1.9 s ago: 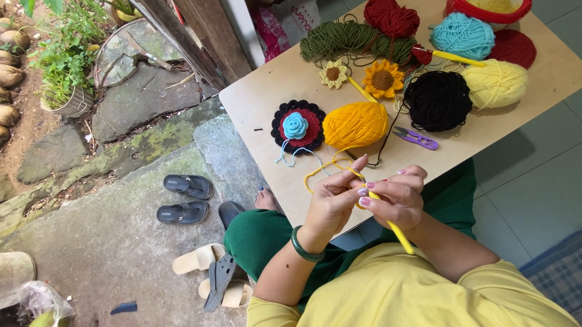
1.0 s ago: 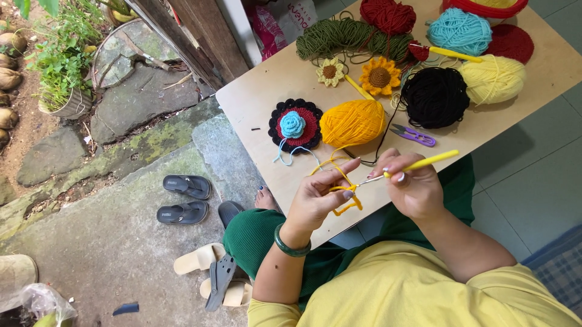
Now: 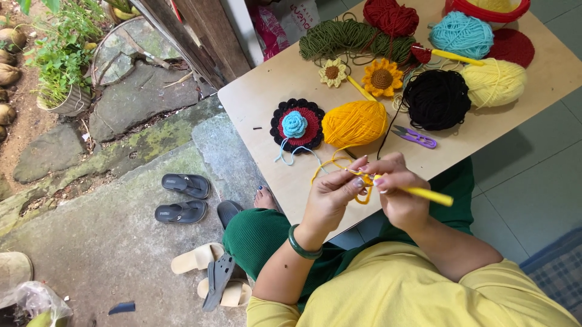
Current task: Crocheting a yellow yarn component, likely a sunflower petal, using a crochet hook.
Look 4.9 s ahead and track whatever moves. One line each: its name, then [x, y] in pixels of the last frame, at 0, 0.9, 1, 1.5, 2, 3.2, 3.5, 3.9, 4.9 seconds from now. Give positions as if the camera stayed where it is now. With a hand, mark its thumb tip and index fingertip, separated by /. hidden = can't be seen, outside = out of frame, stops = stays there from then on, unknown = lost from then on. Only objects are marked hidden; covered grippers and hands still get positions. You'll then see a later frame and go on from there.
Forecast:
yellow-handled crochet hook: [409, 189] [400, 159] [400, 157] [407, 161] [397, 150] [432, 157] [419, 166] [415, 158] [420, 156]
golden yellow crochet piece: [365, 186] [359, 179] [358, 180] [353, 185] [364, 179] [357, 166] [355, 162] [351, 162] [355, 179]
left hand: [363, 181]/[360, 159] [354, 178]/[351, 156] [352, 179]/[350, 157] [347, 179]/[350, 160] [359, 187]/[354, 157] [349, 165]/[355, 149] [346, 161]/[352, 149] [343, 159]/[348, 148] [345, 176]/[350, 162]
right hand: [383, 181]/[373, 188] [384, 164]/[381, 167] [384, 163]/[380, 166] [387, 168]/[379, 176] [394, 153]/[388, 156] [398, 164]/[388, 168] [385, 167]/[377, 169] [392, 159]/[380, 159] [402, 162]/[389, 165]

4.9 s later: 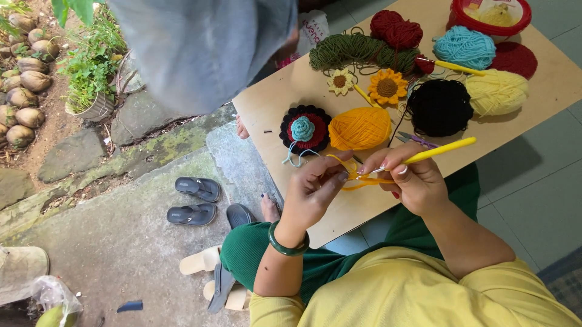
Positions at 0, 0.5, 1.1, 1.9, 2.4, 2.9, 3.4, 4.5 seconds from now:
yellow-handled crochet hook: [419, 157] [410, 188] [402, 198] [419, 202] [423, 176] [431, 162] [426, 176] [414, 183]
golden yellow crochet piece: [357, 178] [357, 170] [363, 167] [368, 182] [362, 174] [367, 174] [369, 171] [366, 168]
left hand: [347, 175]/[352, 162] [348, 170]/[351, 160] [358, 169]/[356, 148] [362, 184]/[366, 148] [351, 176]/[354, 142] [355, 177]/[359, 154] [370, 180]/[370, 166] [363, 166]/[364, 162]
right hand: [402, 163]/[390, 166] [384, 178]/[374, 183] [372, 182]/[370, 180] [389, 190]/[385, 189] [396, 176]/[386, 172] [412, 164]/[404, 161] [402, 172]/[395, 170] [393, 177]/[384, 171]

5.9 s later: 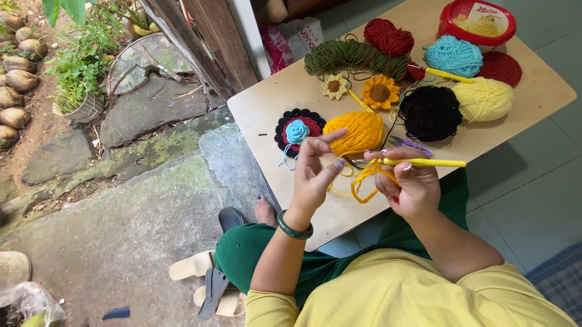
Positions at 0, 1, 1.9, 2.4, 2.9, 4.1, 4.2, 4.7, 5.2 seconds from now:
yellow-handled crochet hook: [409, 162] [413, 161] [404, 161] [412, 166] [408, 166] [402, 158] [402, 158] [396, 141] [394, 157]
golden yellow crochet piece: [371, 171] [361, 164] [362, 166] [367, 159] [362, 164] [359, 165] [359, 165] [353, 160] [351, 165]
left hand: [344, 159]/[329, 155] [348, 163]/[350, 139] [357, 159]/[358, 144] [366, 168]/[361, 140] [352, 167]/[353, 144] [359, 154]/[363, 160] [360, 156]/[362, 163] [354, 146]/[356, 155] [350, 152]/[352, 160]
right hand: [408, 166]/[390, 158] [404, 161]/[386, 155] [383, 161]/[371, 149] [392, 160]/[381, 152] [389, 167]/[379, 155] [382, 156]/[364, 148] [382, 156]/[364, 148] [372, 161]/[362, 155] [376, 161]/[370, 165]

